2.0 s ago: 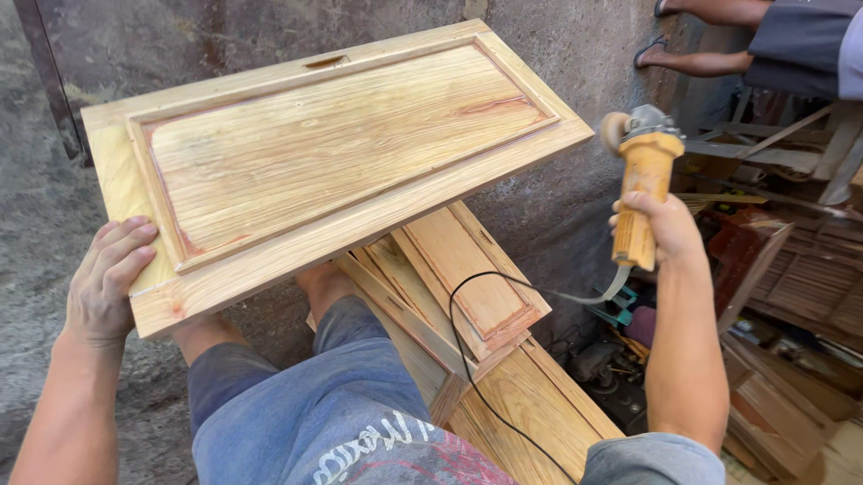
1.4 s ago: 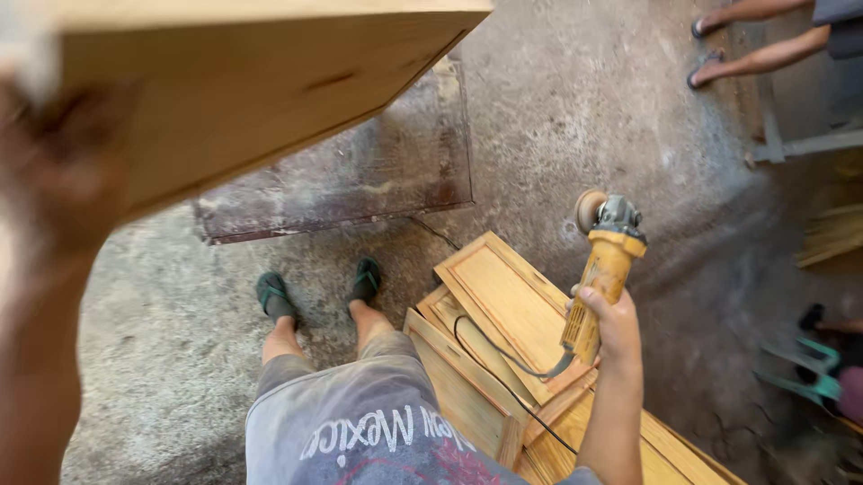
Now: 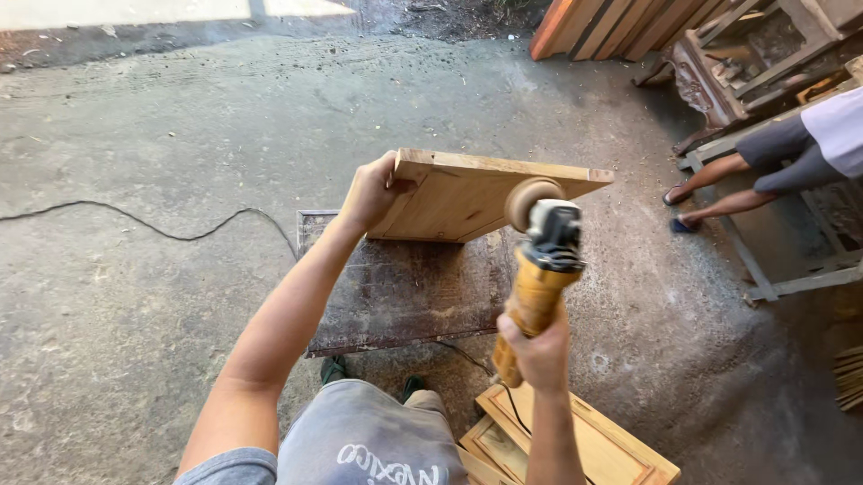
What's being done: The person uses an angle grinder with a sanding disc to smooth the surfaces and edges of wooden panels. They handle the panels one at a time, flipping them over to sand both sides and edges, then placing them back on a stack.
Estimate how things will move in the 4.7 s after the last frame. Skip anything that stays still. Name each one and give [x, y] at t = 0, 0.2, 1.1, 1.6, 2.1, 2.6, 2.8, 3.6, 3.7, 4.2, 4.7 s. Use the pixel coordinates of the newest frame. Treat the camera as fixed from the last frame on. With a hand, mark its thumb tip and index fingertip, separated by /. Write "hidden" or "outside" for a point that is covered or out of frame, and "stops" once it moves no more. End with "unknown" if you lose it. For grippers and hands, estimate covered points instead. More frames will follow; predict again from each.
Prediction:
light wooden cabinet door panel: [472, 197] [484, 192] [470, 211] [482, 251] [449, 264] [442, 276] [447, 281] [502, 204] [491, 218] [423, 234] [428, 232]
yellow angle grinder: [542, 276] [466, 253] [603, 282] [644, 350] [494, 426] [439, 441] [473, 441] [690, 415] [689, 416] [657, 418] [532, 311]
left hand: [417, 182]/[411, 162] [406, 185]/[404, 167] [391, 206]/[389, 190] [398, 259]/[398, 247] [411, 328]/[411, 312] [402, 334]/[405, 319] [398, 338]/[402, 320] [465, 168]/[451, 172] [508, 161]/[496, 165] [510, 230]/[503, 223] [302, 230]/[302, 221]
right hand: [503, 319]/[521, 290] [439, 298]/[464, 268] [567, 315]/[586, 289] [607, 394]/[620, 364] outside/[493, 445] outside/[457, 457] outside/[482, 457] [670, 435]/[666, 426] [669, 437]/[664, 430] [640, 442]/[636, 435] [513, 345]/[520, 324]

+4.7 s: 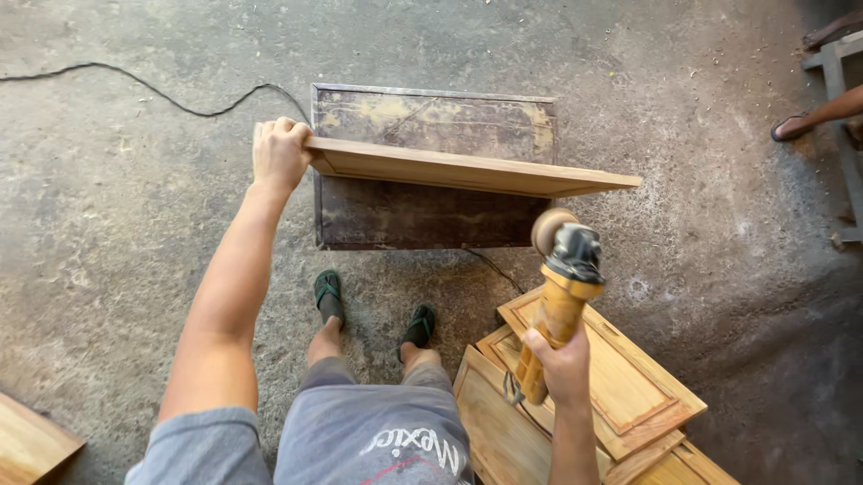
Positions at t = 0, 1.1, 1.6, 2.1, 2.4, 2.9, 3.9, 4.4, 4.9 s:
light wooden cabinet door panel: [458, 170] [373, 128] [439, 158] [414, 188] [437, 178] [359, 155] [345, 137] [436, 177] [441, 157]
yellow angle grinder: [562, 299] [324, 194] [530, 217] [670, 255] [625, 264] [408, 289] [348, 286] [525, 294] [703, 309]
left hand: [309, 147]/[309, 137] [300, 148]/[302, 138] [291, 152]/[288, 149] [273, 180]/[269, 177] [285, 176]/[282, 169] [331, 203]/[325, 190] [322, 208]/[319, 200] [330, 205]/[315, 196] unknown
right hand: [531, 333]/[545, 310] [319, 243]/[345, 207] [502, 258]/[529, 237] [631, 275]/[654, 260] [586, 302]/[603, 280] [394, 333]/[408, 303] [333, 328]/[360, 296] [506, 327]/[521, 310] [685, 328]/[685, 323]

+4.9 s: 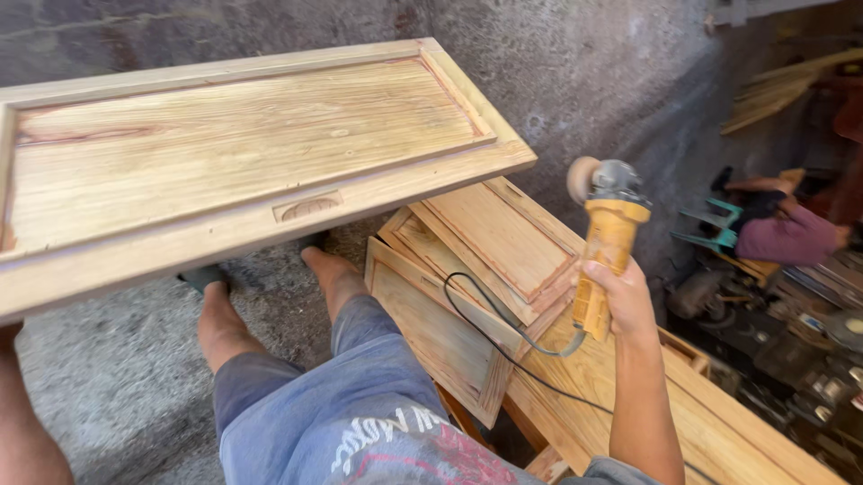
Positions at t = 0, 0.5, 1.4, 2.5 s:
light wooden cabinet door panel: [200, 141] [174, 121] [165, 38] [158, 318]
yellow angle grinder: [608, 240] [585, 257] [535, 319] [478, 440]
right hand: [590, 267]/[590, 255] [564, 282]/[564, 266] [486, 333]/[480, 323] [449, 441]/[448, 420]

